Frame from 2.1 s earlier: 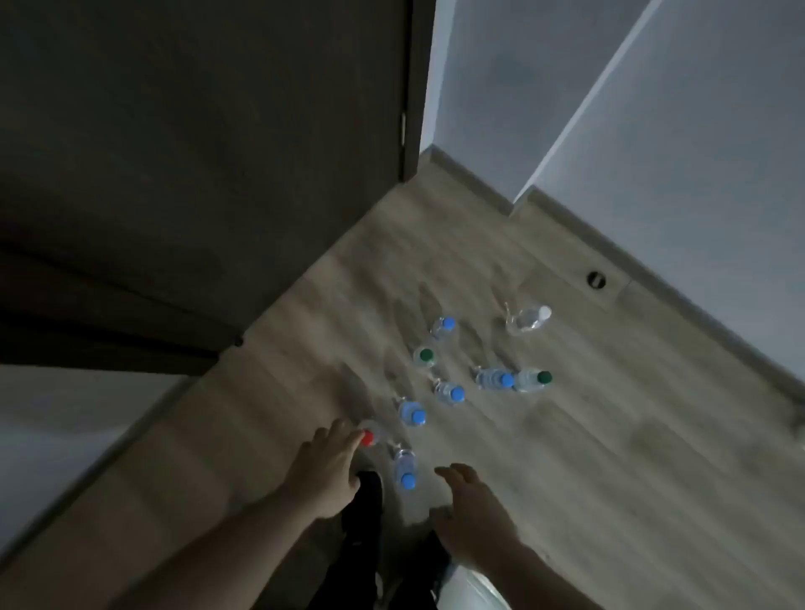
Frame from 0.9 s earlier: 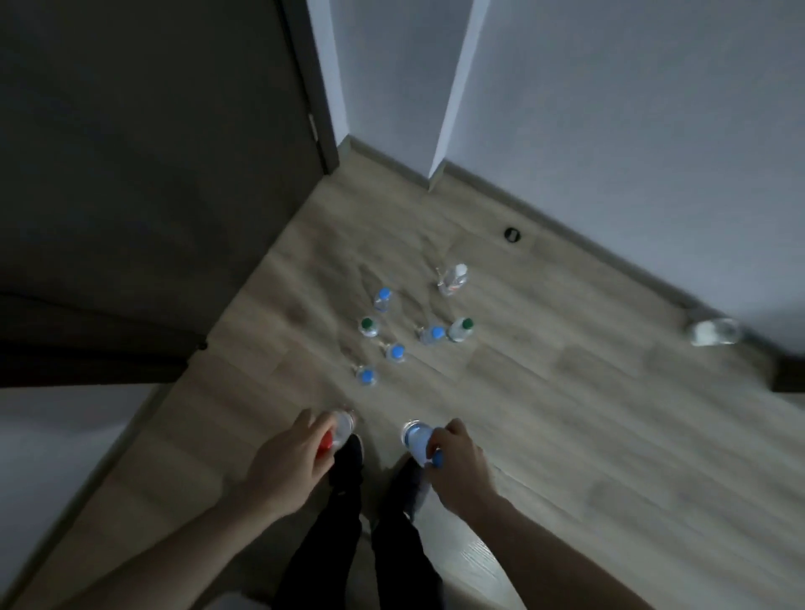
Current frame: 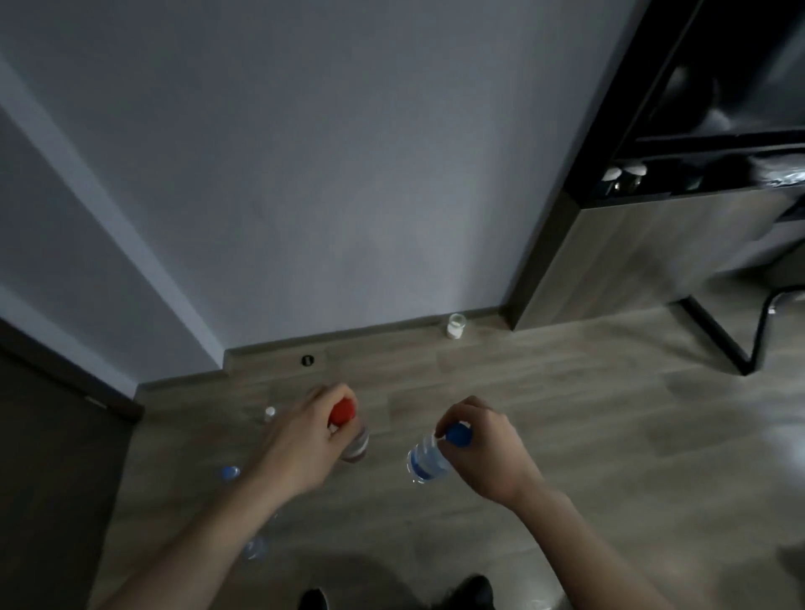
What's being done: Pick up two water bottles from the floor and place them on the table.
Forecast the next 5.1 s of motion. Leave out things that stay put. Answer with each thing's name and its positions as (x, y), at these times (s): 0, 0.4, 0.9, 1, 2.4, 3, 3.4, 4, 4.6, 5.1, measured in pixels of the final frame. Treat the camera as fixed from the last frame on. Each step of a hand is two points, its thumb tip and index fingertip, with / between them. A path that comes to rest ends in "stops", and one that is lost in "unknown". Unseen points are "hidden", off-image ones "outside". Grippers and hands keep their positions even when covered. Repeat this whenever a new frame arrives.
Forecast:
red-capped water bottle: (351, 434) (546, 368) (681, 284) (703, 265) outside outside outside outside outside outside
blue-capped water bottle: (433, 457) (646, 402) (773, 299) (794, 274) outside outside outside outside outside outside
left hand: (370, 415)/(355, 413) (551, 335)/(536, 333) (692, 264)/(682, 261) (718, 248)/(708, 243) outside outside outside outside outside outside
right hand: (451, 445)/(443, 439) (640, 381)/(632, 372) (764, 288)/(762, 280) (796, 268)/(792, 261) outside outside outside outside outside outside

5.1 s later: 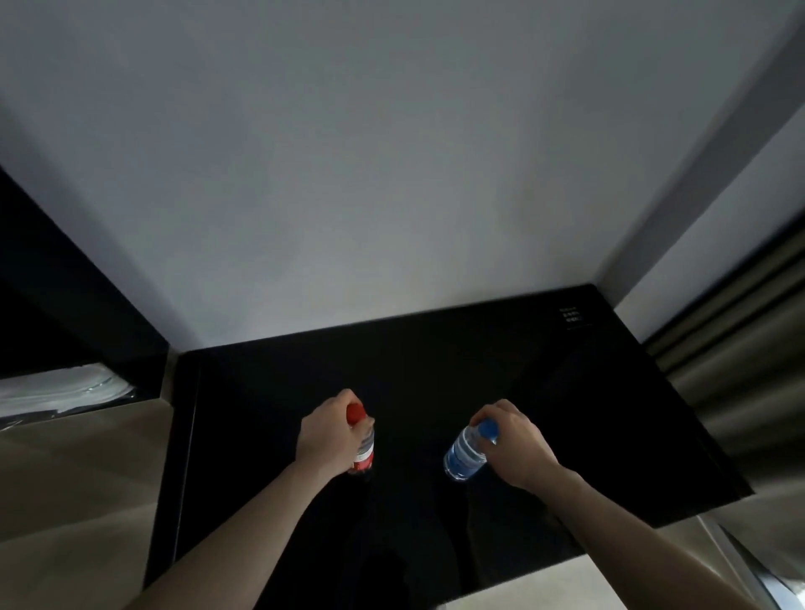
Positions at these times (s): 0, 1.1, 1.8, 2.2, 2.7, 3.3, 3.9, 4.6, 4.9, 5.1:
red-capped water bottle: (361, 441) (477, 393) (519, 340) (515, 340) (531, 332) (568, 337) (558, 341) (558, 341) hidden hidden
blue-capped water bottle: (468, 452) (504, 403) (546, 349) (531, 354) (546, 355) (573, 361) (595, 352) (595, 352) hidden hidden
left hand: (371, 418)/(361, 414) (482, 357)/(476, 352) (545, 314)/(534, 302) (541, 312)/(531, 308) (562, 307)/(553, 303) (596, 311)/(585, 300) (428, 420)/(413, 382) (202, 573)/(162, 523) outside outside
right hand: (475, 435)/(471, 424) (564, 358)/(555, 351) (614, 306)/(614, 296) (588, 315)/(586, 305) (609, 312)/(604, 301) (639, 325)/(629, 304) (497, 400)/(477, 364) (310, 502)/(283, 447) (132, 585)/(92, 526) outside

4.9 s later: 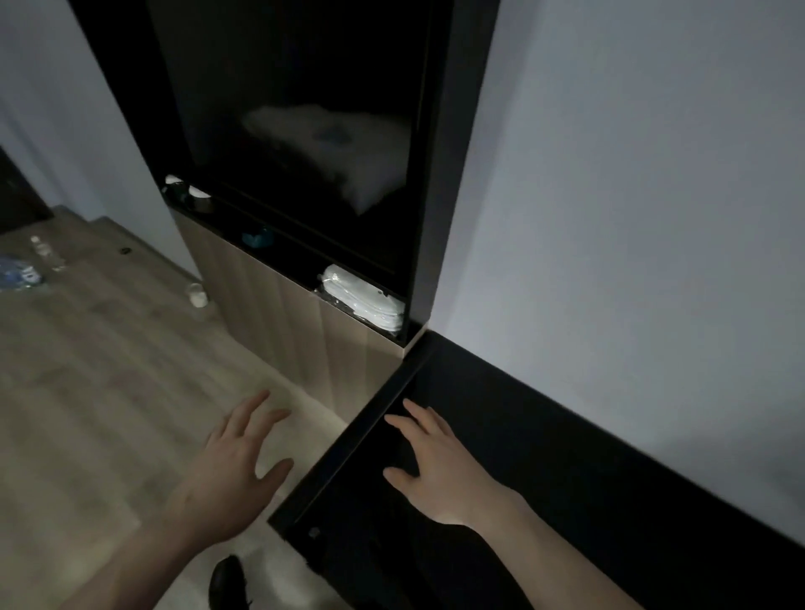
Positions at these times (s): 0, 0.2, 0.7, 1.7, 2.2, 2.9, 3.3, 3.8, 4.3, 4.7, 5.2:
left hand: (287, 461)/(285, 411) (202, 420)/(200, 374) outside outside outside outside outside outside outside outside outside
right hand: (380, 465)/(381, 406) (292, 416)/(300, 367) (67, 329)/(92, 286) outside outside outside outside outside outside outside outside

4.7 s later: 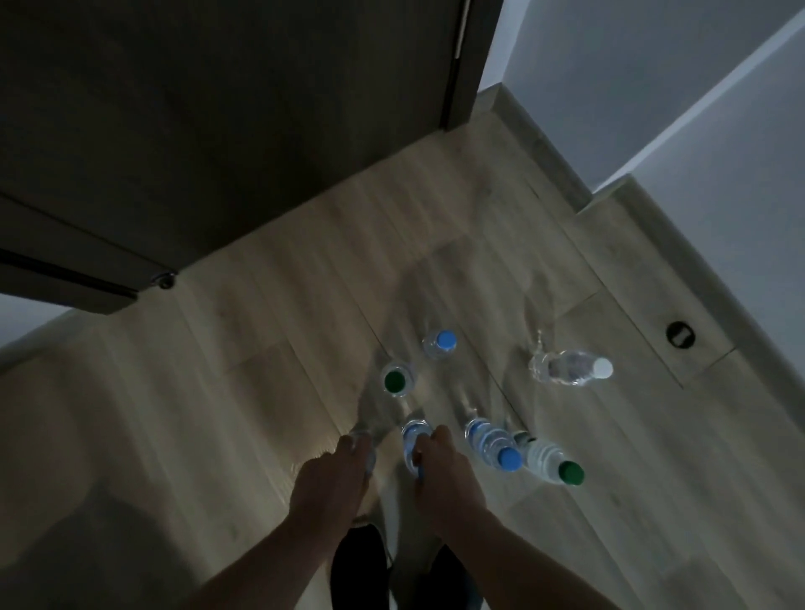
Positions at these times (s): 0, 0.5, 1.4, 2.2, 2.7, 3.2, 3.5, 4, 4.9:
blue-capped water bottle: (362, 453) (366, 605) hidden hidden hidden hidden hidden hidden hidden
blue-capped water bottle: (416, 447) (534, 585) hidden hidden hidden hidden hidden hidden hidden
left hand: (368, 497)/(360, 449) outside unknown
right hand: (429, 471)/(419, 459) outside unknown

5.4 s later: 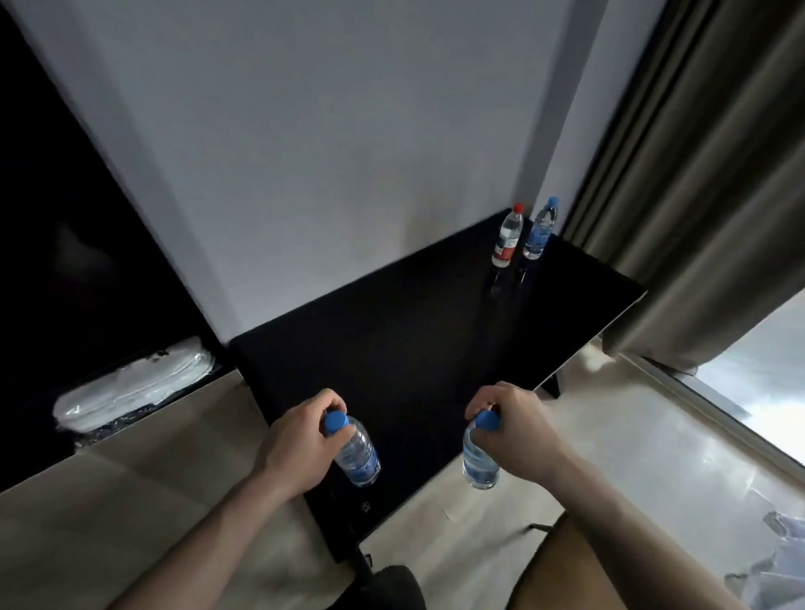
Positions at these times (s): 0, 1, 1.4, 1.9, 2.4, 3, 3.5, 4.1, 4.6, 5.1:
blue-capped water bottle: (353, 450) (401, 337) (471, 301) (517, 271) (534, 258) (527, 266) (527, 266) hidden hidden hidden
blue-capped water bottle: (482, 453) (484, 341) (530, 303) (555, 276) (564, 274) (571, 264) (571, 264) hidden hidden hidden
left hand: (351, 428)/(339, 420) (415, 305)/(410, 296) (489, 266)/(484, 261) (536, 241)/(530, 235) (555, 231)/(544, 226) (526, 237)/(524, 224) (417, 319)/(401, 300) (286, 438)/(232, 439) outside unknown
right hand: (481, 435)/(467, 423) (495, 293)/(491, 288) (549, 251)/(544, 246) (575, 229)/(572, 225) (584, 227)/(581, 224) (579, 230)/(566, 213) (456, 300)/(435, 271) (328, 381)/(283, 353) outside outside

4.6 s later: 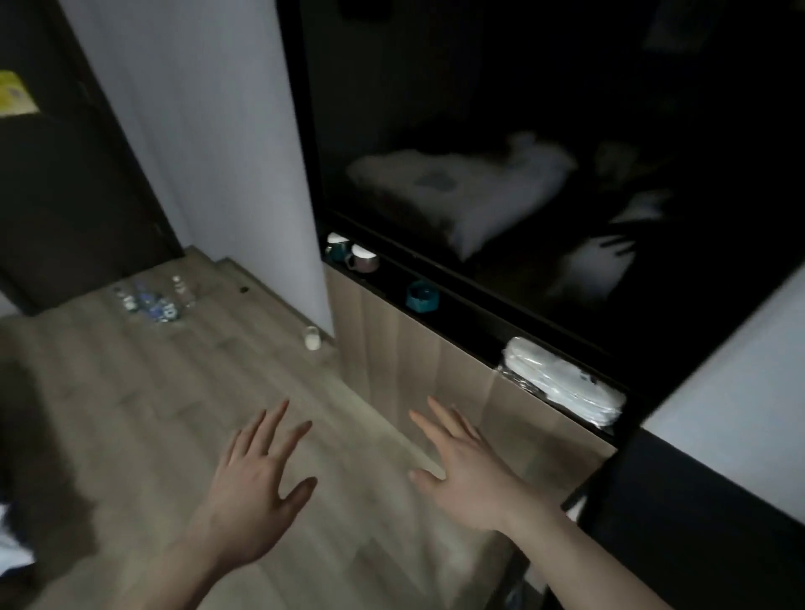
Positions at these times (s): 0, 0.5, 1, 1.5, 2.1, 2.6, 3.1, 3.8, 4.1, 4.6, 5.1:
left hand: (312, 475)/(307, 421) (154, 375)/(146, 335) (98, 273)/(89, 252) (15, 242)/(15, 237) (8, 212)/(7, 196) (1, 195)/outside (3, 186)/(9, 180) (41, 200)/(51, 199) (61, 226)/(71, 225) (104, 277)/(114, 273) (119, 286)/(126, 284)
right hand: (406, 464)/(409, 402) (239, 353)/(247, 314) (177, 251)/(176, 228) (92, 222)/(94, 204) (63, 199)/(72, 186) (55, 178)/(59, 169) (50, 178)/(57, 172) (73, 195)/(87, 192) (89, 215)/(101, 213) (125, 269)/(133, 266) (138, 284)/(135, 282)

